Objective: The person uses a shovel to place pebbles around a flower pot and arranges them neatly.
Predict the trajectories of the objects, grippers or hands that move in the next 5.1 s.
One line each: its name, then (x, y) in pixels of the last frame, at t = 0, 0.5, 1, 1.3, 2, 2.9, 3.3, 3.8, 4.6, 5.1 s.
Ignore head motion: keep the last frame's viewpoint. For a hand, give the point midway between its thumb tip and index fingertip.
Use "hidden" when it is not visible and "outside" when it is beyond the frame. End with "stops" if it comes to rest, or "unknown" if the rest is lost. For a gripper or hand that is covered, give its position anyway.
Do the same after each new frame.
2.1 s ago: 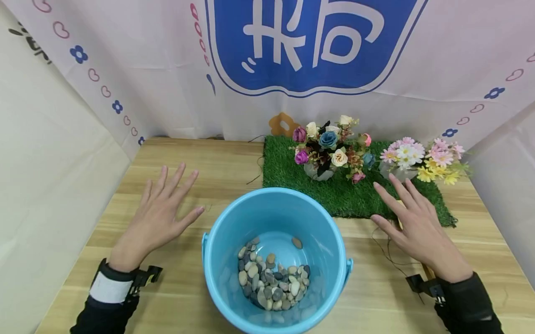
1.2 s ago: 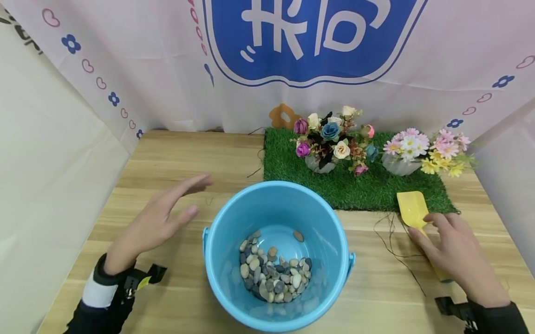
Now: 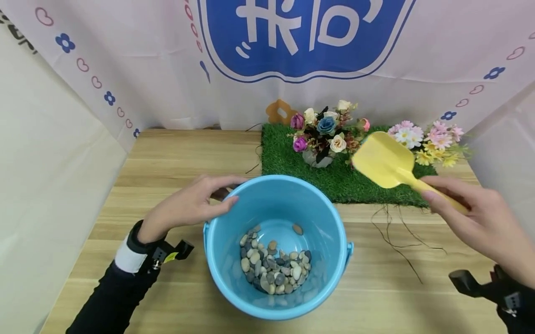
yellow plastic shovel: (404, 175) (316, 206) (295, 235) (292, 241) (290, 253) (286, 257) (284, 256) (283, 259) (279, 254) (282, 252)
rounded dark gray pebble: (280, 279) (280, 279) (280, 279) (280, 279) (275, 294) hidden hidden (267, 298) (263, 299) (261, 302)
right hand: (411, 191) (332, 209) (307, 236) (295, 237) (298, 250) (295, 251) (292, 251) (294, 253) (288, 246) (293, 245)

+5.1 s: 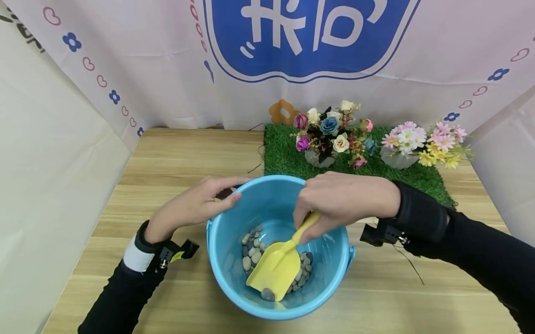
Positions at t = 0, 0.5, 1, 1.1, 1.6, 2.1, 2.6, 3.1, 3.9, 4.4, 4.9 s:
yellow plastic shovel: (285, 250) (286, 247) (282, 246) (281, 245) (282, 245) (285, 245) (290, 240) (312, 218) (383, 186) (423, 190) (437, 196)
rounded dark gray pebble: (267, 294) (267, 294) (263, 293) (262, 293) (260, 292) (261, 290) (261, 283) (276, 254) (340, 198) (381, 189) (399, 187)
right hand: (296, 243) (296, 240) (292, 239) (292, 239) (292, 237) (297, 238) (305, 230) (328, 210) (402, 181) (440, 193) (451, 201)

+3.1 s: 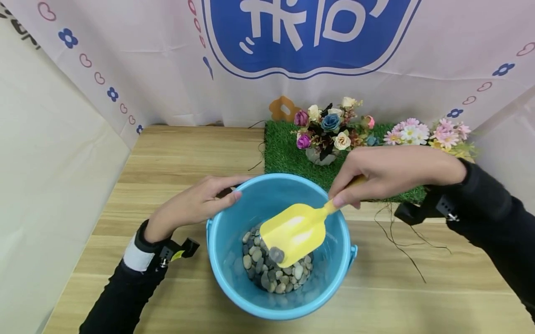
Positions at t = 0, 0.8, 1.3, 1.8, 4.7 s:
yellow plastic shovel: (313, 218) (385, 185) (425, 189) (439, 194) (481, 179)
rounded dark gray pebble: (277, 254) (343, 198) (383, 187) (401, 185) (416, 183)
right hand: (329, 210) (405, 180) (443, 191) (454, 200) (506, 184)

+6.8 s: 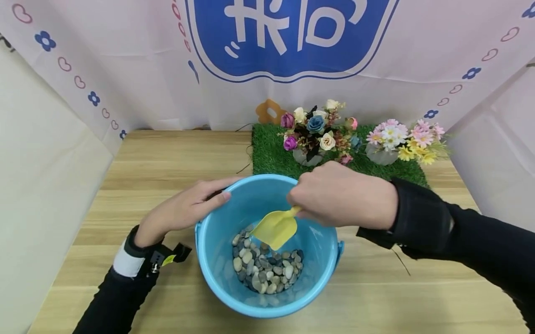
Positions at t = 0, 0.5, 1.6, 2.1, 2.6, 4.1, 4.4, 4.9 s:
yellow plastic shovel: (286, 219) (278, 231) (270, 230) (268, 232) (270, 234) (271, 251) (272, 248) (276, 242)
right hand: (295, 216) (280, 222) (275, 225) (270, 229) (271, 231) (279, 241) (279, 235) (286, 228)

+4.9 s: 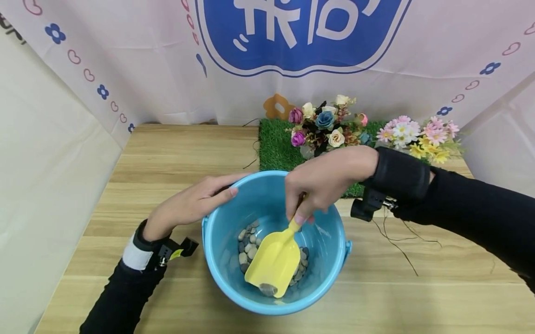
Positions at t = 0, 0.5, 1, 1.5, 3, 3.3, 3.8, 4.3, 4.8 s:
yellow plastic shovel: (283, 239) (294, 225) (317, 205) (364, 173) (438, 183) stops
oblong gray-brown pebble: (267, 289) (268, 271) (282, 241) (321, 192) (402, 174) stops
right hand: (293, 226) (306, 214) (332, 195) (377, 167) (450, 190) (446, 191) (445, 191) (445, 185) (446, 183)

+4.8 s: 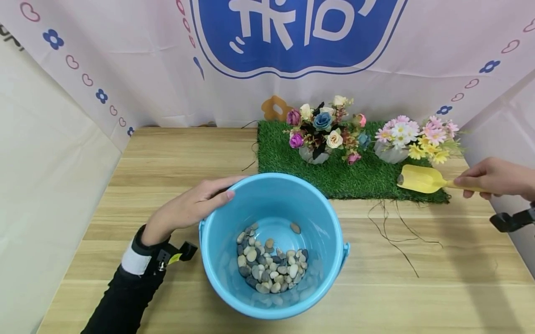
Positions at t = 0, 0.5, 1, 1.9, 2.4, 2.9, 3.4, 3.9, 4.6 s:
yellow plastic shovel: (441, 183) hidden hidden (327, 195) (288, 217) (282, 227) (286, 237) (285, 241) (288, 245)
oval white pebble: (293, 271) (293, 271) (293, 271) (293, 271) (293, 271) (293, 271) (293, 271) (293, 271) (293, 283)

